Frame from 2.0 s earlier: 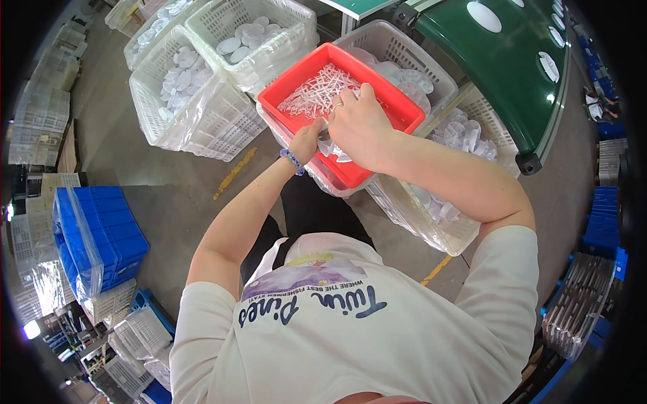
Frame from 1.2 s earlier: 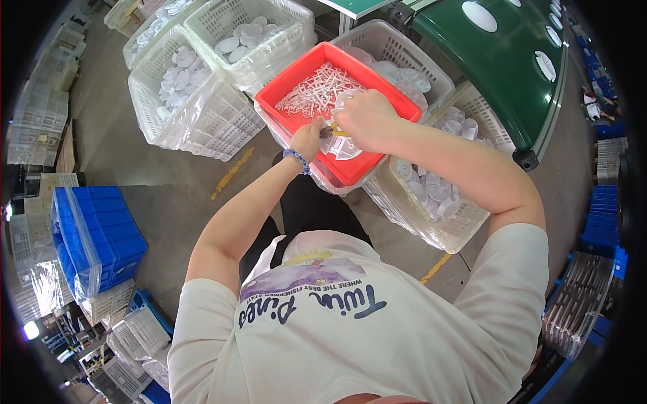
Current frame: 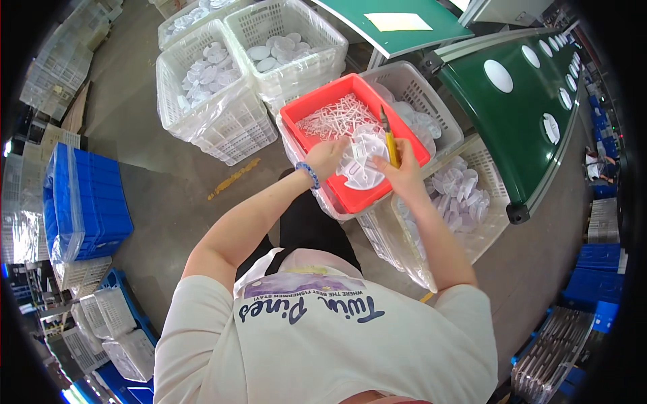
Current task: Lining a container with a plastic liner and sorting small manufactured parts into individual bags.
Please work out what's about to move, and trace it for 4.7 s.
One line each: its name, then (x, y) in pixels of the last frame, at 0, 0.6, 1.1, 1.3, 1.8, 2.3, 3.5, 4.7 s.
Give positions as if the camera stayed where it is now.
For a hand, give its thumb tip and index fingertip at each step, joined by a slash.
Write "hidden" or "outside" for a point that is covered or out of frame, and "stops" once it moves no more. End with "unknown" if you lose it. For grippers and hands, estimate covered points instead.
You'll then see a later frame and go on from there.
yellow-handled cutting pliers: (389, 139) (394, 147) (395, 146) (386, 155) (389, 153) (368, 153) (338, 171) (364, 157)
white notched plastic disc: (362, 165) (356, 171) (357, 175) (353, 181) (355, 183) (349, 180) (341, 177) (361, 166)
left hand: (343, 137)/(338, 155) (333, 156)/(333, 163) (330, 165)/(338, 176) (332, 169)/(340, 177) (330, 176)/(336, 184) (323, 168)/(328, 189) (314, 164)/(323, 183) (346, 142)/(339, 153)
right hand: (378, 160)/(389, 144) (371, 166)/(380, 152) (374, 169)/(383, 154) (368, 178)/(377, 160) (369, 178)/(377, 161) (375, 178)/(380, 151) (368, 166)/(352, 155) (386, 171)/(381, 153)

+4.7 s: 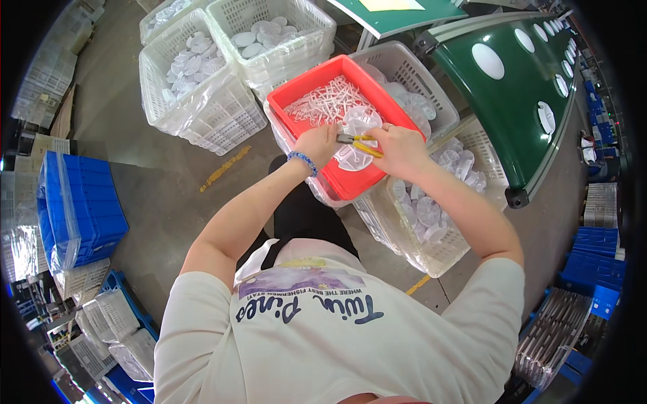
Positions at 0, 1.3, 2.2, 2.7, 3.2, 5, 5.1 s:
yellow-handled cutting pliers: (357, 141) (390, 160) (506, 60) (389, 163) (371, 149) (291, 169) (291, 168)
white round plastic disc: (487, 61) (487, 61) (479, 53) (347, 137) (308, 160) (292, 158) (292, 158)
left hand: (337, 127)/(330, 138) (275, 135)/(273, 155) (311, 180)/(309, 197) (334, 133)/(343, 140) (306, 162)/(309, 145) (275, 146)/(296, 143) (272, 146)/(294, 143)
right hand: (380, 155)/(375, 137) (378, 174)/(387, 159) (488, 54)/(497, 55) (371, 163)/(378, 144) (366, 176)/(371, 150) (323, 169)/(302, 152) (319, 168)/(299, 151)

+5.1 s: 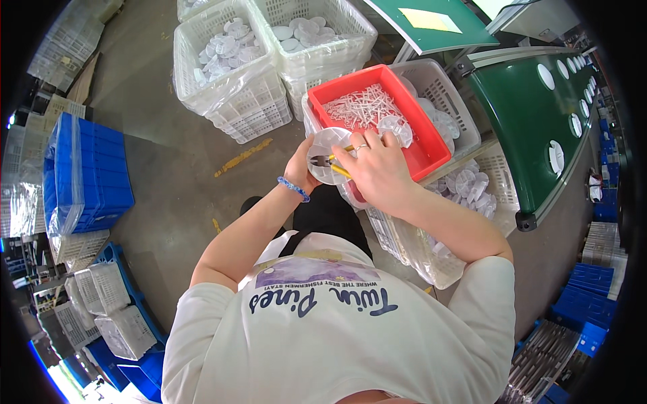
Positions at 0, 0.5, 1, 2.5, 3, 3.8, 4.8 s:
yellow-handled cutting pliers: (333, 164) (319, 165) (335, 168) (525, 122) (386, 176) (364, 175) (420, 140)
white notched plastic disc: (556, 158) (556, 158) (556, 158) (508, 132) (354, 178) (352, 172) (390, 146)
left hand: (309, 140)/(329, 140) (308, 141)/(325, 143) (315, 145)/(330, 150) (363, 170)/(365, 147) (349, 176)/(347, 157) (345, 171)/(349, 145) (351, 116)/(352, 114)
right hand: (359, 167)/(343, 148) (349, 168)/(338, 152) (361, 170)/(357, 160) (518, 133)/(527, 123) (398, 203)/(398, 170) (382, 203)/(383, 167) (400, 150)/(403, 142)

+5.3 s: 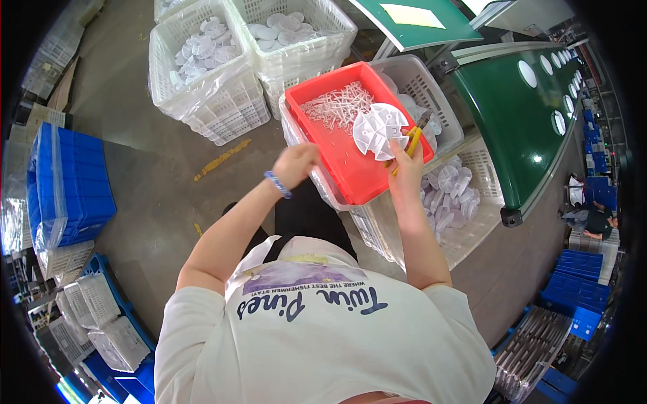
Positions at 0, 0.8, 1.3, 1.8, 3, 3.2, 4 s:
yellow-handled cutting pliers: (413, 138) (397, 149) (414, 147) (392, 165) (422, 202) (420, 194) (375, 195)
white notched plastic disc: (380, 131) (357, 145) (377, 138) (356, 152) hidden hidden hidden
white notched plastic disc: hidden hidden hidden hidden (415, 197) (407, 195) (328, 205)
left hand: (315, 150)/(315, 162) (340, 173)/(343, 184) (250, 189)/(253, 180) (270, 168)/(270, 151) (257, 155)/(266, 153) (264, 162)/(272, 160) (328, 202)/(331, 177)
right hand: (394, 143)/(404, 133) (370, 161)/(386, 145) (389, 155)/(402, 142) (372, 170)/(386, 153) (412, 205)/(425, 203) (410, 197)/(423, 196) (371, 217)/(378, 186)

